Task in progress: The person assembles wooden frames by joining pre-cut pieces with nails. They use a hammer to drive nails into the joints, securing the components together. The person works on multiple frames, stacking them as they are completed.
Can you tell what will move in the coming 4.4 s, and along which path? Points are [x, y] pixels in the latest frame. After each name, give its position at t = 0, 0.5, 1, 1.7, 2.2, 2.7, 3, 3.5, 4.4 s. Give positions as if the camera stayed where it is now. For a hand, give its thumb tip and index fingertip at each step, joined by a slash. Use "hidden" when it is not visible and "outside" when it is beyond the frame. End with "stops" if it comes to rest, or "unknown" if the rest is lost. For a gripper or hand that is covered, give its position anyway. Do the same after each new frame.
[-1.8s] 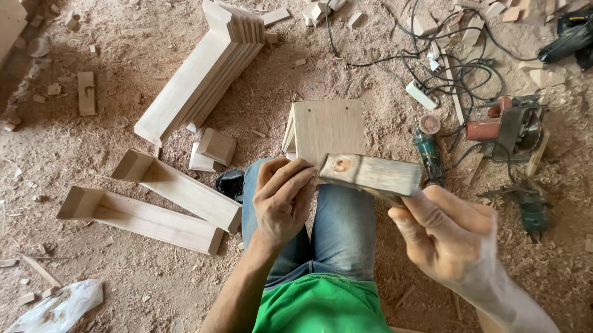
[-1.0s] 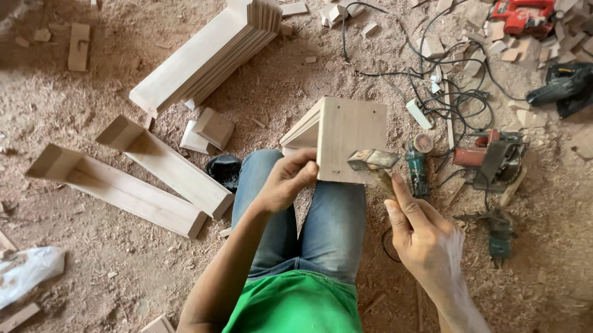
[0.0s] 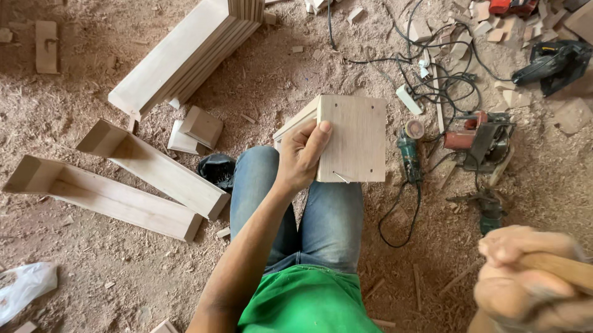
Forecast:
hammer with wooden handle: [561, 268] [438, 206] [384, 168] [439, 159] [433, 170] [418, 166] [395, 162] [466, 123] [351, 179]
left hand: [326, 124]/[334, 132] [345, 178]/[344, 170] [344, 175]/[343, 168] [330, 180]/[320, 161] [328, 178]/[321, 170] [312, 127]/[322, 132] [320, 132]/[328, 135] [323, 135]/[331, 136] [326, 142]/[327, 153]
right hand: [508, 253]/[522, 228] [422, 240]/[437, 214] [410, 222]/[415, 185] [427, 201]/[446, 169] [419, 209]/[436, 178] [418, 205]/[436, 173] [409, 206]/[427, 175] [421, 197]/[423, 160] [393, 214]/[392, 189]

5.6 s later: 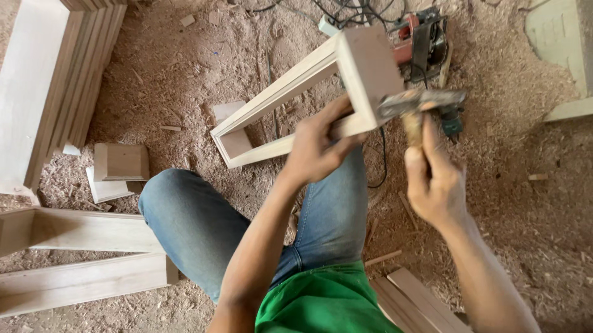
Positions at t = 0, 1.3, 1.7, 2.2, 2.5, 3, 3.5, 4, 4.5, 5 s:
hammer with wooden handle: [414, 114] [361, 126] [344, 177] [344, 195] [325, 178] [321, 129] [313, 108] [277, 87] [246, 84] [282, 35]
wooden frame with square ends: [310, 97] [297, 97] [306, 87] [305, 82] [301, 80] [232, 112] [202, 122] [217, 92] [215, 79] [199, 137]
left hand: [361, 135]/[357, 89] [303, 128]/[299, 108] [310, 95]/[279, 80] [307, 86]/[276, 74] [305, 84]/[270, 73] [184, 124]/[162, 111] [111, 142]/[118, 141] [146, 78]/[178, 118] [169, 76]/[190, 113] [92, 150]/[134, 171]
right hand: [412, 149]/[421, 115] [363, 151]/[367, 122] [331, 157]/[336, 156] [325, 145]/[329, 149] [322, 141]/[327, 147] [314, 133]/[318, 140] [312, 121]/[309, 120] [326, 90]/[301, 69] [307, 78]/[265, 66] [300, 61]/[284, 50]

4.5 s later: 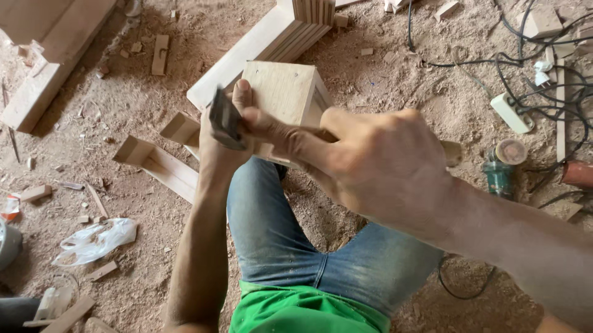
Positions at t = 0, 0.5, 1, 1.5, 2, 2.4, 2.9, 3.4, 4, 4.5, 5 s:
hammer with wooden handle: [236, 122] [356, 96] [344, 176] [317, 220] [363, 168] [415, 110] hidden hidden hidden hidden hidden
wooden frame with square ends: [287, 102] [261, 137] [243, 170] [270, 220] [406, 134] [341, 107] [383, 106] [401, 106] [394, 109] [371, 101] [371, 99]
left hand: [244, 84]/[255, 116] [183, 105]/[199, 132] [141, 159]/[165, 157] [201, 259]/[199, 241] [317, 215]/[308, 200] [327, 166]/[325, 162] [336, 153]/[337, 149] [297, 150]/[302, 140] [271, 171]/[271, 173] [275, 175]/[274, 172] [261, 156]/[259, 153]
right hand: [309, 147]/[268, 116] [359, 128]/[352, 110] [336, 165]/[335, 175] [325, 188]/[325, 197] [386, 137]/[385, 137] [387, 123]/[386, 133] [396, 110]/[395, 112] [407, 119]/[404, 117] [407, 125]/[403, 117] [397, 126]/[393, 107] [385, 129]/[391, 108]

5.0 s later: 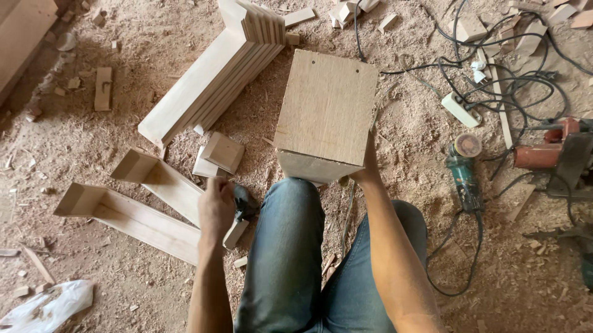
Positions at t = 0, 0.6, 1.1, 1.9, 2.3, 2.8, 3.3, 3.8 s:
hammer with wooden handle: hidden [360, 112] [392, 138] [400, 234] [350, 197] [360, 173] [389, 178] [562, 241]
small metal nail: hidden [349, 133] [345, 148] [357, 163] [353, 158] [352, 159] [361, 154] [349, 168]
left hand: [231, 184]/[229, 183] [344, 137]/[343, 129] [348, 153]/[344, 144] [350, 166]/[350, 159] [352, 160]/[348, 153] [356, 161]/[347, 154] [352, 159]/[353, 150] [344, 180]/[343, 173]
right hand: [343, 140]/[345, 121] [323, 142]/[335, 119] [372, 140]/[373, 137] [471, 175]/[451, 151] [364, 219]/[362, 215] [345, 186]/[346, 181] [377, 174]/[372, 173] [445, 179]/[449, 169]

